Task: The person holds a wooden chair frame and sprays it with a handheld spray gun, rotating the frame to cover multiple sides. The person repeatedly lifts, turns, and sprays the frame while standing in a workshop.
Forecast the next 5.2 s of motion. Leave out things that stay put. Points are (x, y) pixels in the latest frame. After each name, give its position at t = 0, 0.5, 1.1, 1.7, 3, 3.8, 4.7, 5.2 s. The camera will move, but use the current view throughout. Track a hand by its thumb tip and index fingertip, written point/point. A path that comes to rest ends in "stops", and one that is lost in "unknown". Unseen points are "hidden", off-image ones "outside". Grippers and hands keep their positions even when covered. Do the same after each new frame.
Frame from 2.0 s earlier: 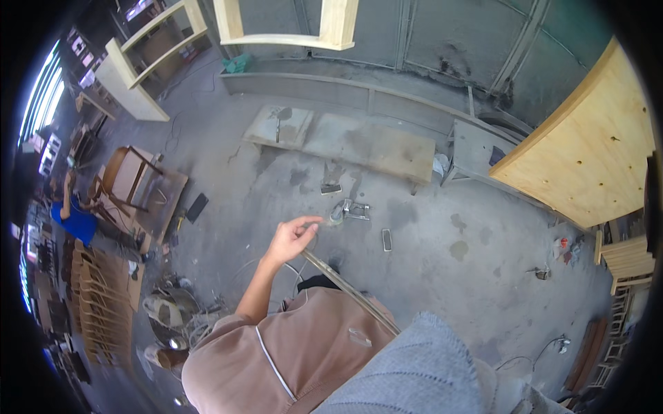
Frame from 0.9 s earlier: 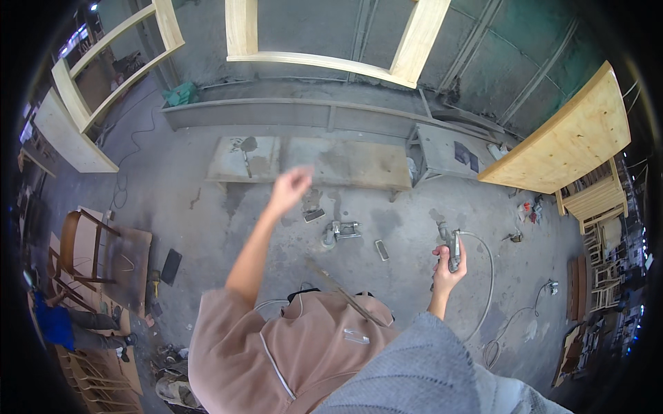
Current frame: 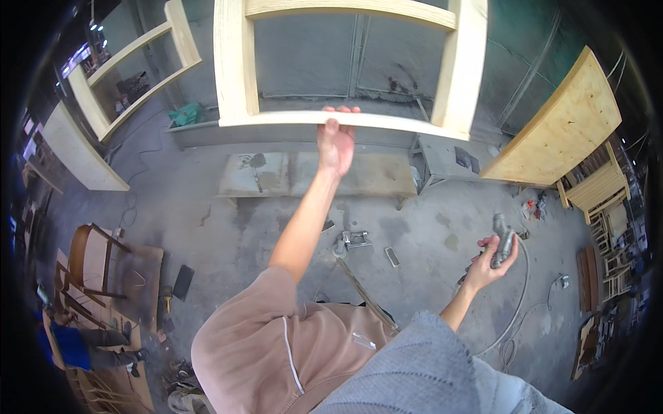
wooden chair frame: (350, 67) (373, 94) (356, 85) (317, 53) (294, 72) (262, 65) (267, 58) (278, 52)
metal spray gun: (501, 241) (505, 247) (533, 135) outside (357, 64) (369, 85) (411, 40) (443, 10)
grey spray gun hose: (520, 300) (559, 344) (510, 334) (514, 273) (429, 186) (460, 211) (473, 176) (485, 220)
left hand: (331, 122)/(335, 112) (406, 215)/(388, 160) (387, 194)/(362, 145) (358, 110)/(337, 97) (343, 105)/(317, 83) (334, 107)/(306, 94) (345, 105)/(318, 91) (339, 105)/(314, 88)
right hand: (498, 236)/(516, 233) (475, 250)/(531, 238) (527, 125)/(537, 127) outside (361, 55)/(353, 46) (367, 89)/(371, 69) outside (428, 16)/outside

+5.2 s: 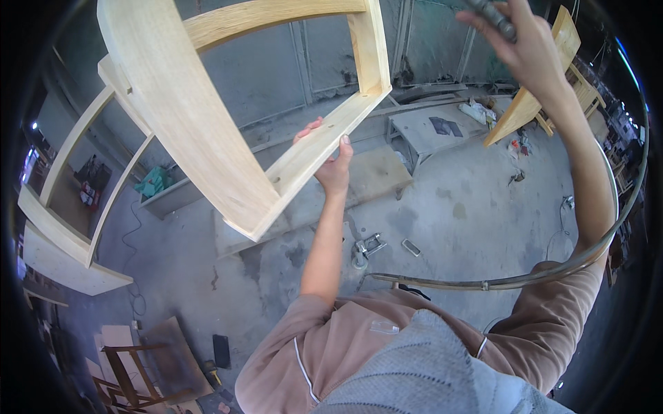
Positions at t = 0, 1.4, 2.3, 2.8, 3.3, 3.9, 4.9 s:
wooden chair frame: (254, 98) (375, 88) (425, 120) (251, 109) (250, 102) (231, 104) (240, 96)
metal spray gun: (489, 16) (438, 186) (418, 86) (443, 49) hidden hidden (475, 45)
grey spray gun hose: (575, 264) (579, 188) (436, 62) (522, 147) (534, 121) (553, 154) (538, 147)
left hand: (347, 139)/(309, 127) (332, 147)/(341, 128) (323, 175)/(360, 143) (316, 157)/(356, 140) (317, 148)/(364, 132) (290, 138)/(326, 134) (281, 122)/(323, 129)
right hand: (471, 23)/outside (444, 210)/(430, 154) (443, 102)/(442, 88) (442, 60)/(433, 43) outside outside (469, 44)/(467, 39)

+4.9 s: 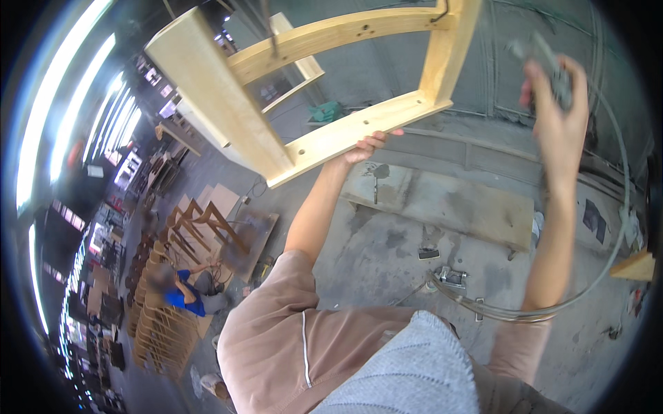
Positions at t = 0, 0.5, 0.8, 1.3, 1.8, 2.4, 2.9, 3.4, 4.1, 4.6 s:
wooden chair frame: (331, 83) (338, 82) (359, 88) (427, 74) (465, 62) (482, 69) (464, 68) (483, 93) (489, 98) (505, 98)
metal spray gun: (549, 70) (514, 144) (500, 193) (435, 167) (418, 116) (374, 212) (131, 157) (237, 313) hidden (292, 330)
grey spray gun hose: (590, 288) (532, 290) (558, 291) (587, 261) (568, 267) (432, 363) (149, 320) (166, 394) (164, 410) outside
left hand: (365, 111)/(400, 131) (364, 110)/(398, 118) (378, 123)/(392, 134) (394, 107)/(423, 91) (427, 102)/(458, 89) (452, 110)/(470, 106) (441, 106)/(462, 104) (451, 108)/(473, 103) (432, 120)/(457, 106) (445, 128)/(452, 103)
right hand: (526, 64)/(545, 61) (498, 144)/(526, 140) (482, 199)/(516, 180) (441, 178)/(424, 148) (428, 126)/(406, 85) (378, 229)/(365, 187) (174, 175)/(105, 108) (278, 321)/(186, 325) unknown

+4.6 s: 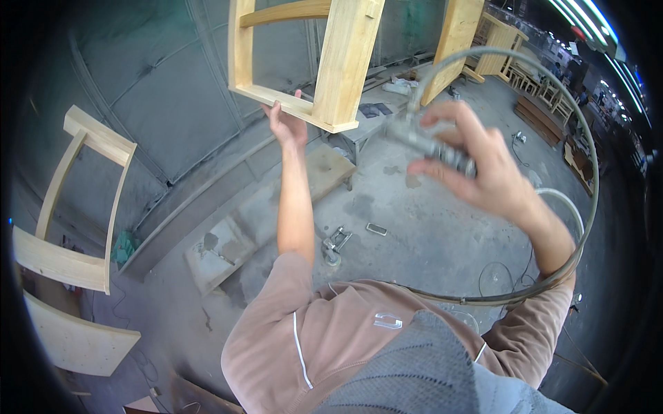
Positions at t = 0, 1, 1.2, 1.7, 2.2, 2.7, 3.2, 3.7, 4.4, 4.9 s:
wooden chair frame: (306, 57) (278, 65) (272, 68) (283, 72) (283, 64) (291, 54) (288, 56) (293, 53) (322, 53) (328, 60)
metal spray gun: (430, 145) (385, 58) (374, 47) (349, 22) (265, 108) (250, 99) (233, 88) (302, 48) (428, 11) (404, 134)
grey spray gun hose: (559, 274) (520, 248) (509, 211) (483, 166) (357, 90) (399, 101) (311, 98) (412, 143) (506, 205) (525, 220)
left hand: (277, 102)/(263, 90) (274, 100)/(277, 96) (283, 104)/(275, 100) (304, 102)/(288, 98) (302, 108)/(288, 102) (310, 101)/(295, 96) (329, 92)/(307, 89) (295, 97)/(305, 81) (303, 82)/(319, 72) (311, 86)/(326, 75)
right hand: (422, 164)/(431, 114) (377, 74)/(381, 43) outside (345, 38)/(341, 3) (276, 116)/(252, 82) outside (235, 105)/(210, 70) unknown

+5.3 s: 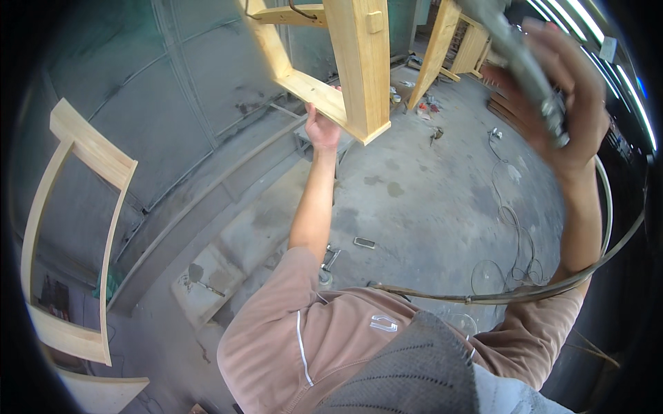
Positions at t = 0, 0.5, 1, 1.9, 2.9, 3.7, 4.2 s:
wooden chair frame: (331, 57) (316, 57) (302, 63) (275, 59) (276, 62) (255, 57) (255, 57)
metal spray gun: (523, 67) (447, 171) (482, 93) (465, 64) (341, 32) (362, 47) (367, 83)
grey spray gun hose: (570, 283) (538, 292) (542, 277) (536, 232) (469, 102) (442, 99) (431, 137)
left hand: (309, 105)/(313, 89) (311, 107)/(302, 91) (321, 110)/(309, 91) (321, 104)/(307, 88) (321, 103)/(311, 93) (312, 331)/(313, 332) (297, 306)/(297, 308)
right hand: (506, 74)/(540, 31) (441, 183)/(453, 152) (469, 98)/(485, 72) (450, 72)/(462, 45) (335, 22)/(344, 19) (350, 52)/(358, 47) (359, 87)/(364, 84)

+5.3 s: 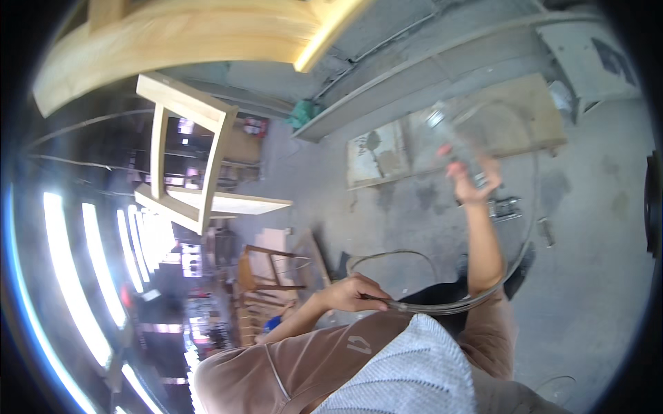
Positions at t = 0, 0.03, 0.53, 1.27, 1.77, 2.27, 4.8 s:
metal spray gun: (458, 147) (475, 134) (503, 110) (607, 112) (392, 176) hidden hidden
grey spray gun hose: (471, 302) (483, 293) (530, 228) (552, 237) (521, 277) hidden hidden
left hand: (382, 309)/(388, 301) (386, 307)/(393, 298) (432, 286)/(438, 274) (426, 274)/(434, 265) (396, 312)/(404, 306) (455, 340)/(469, 338) unknown
right hand: (445, 160)/(454, 134) (459, 152)/(469, 126) (491, 129)/(506, 101) (587, 122)/(589, 101) (394, 180)/(400, 162) unknown

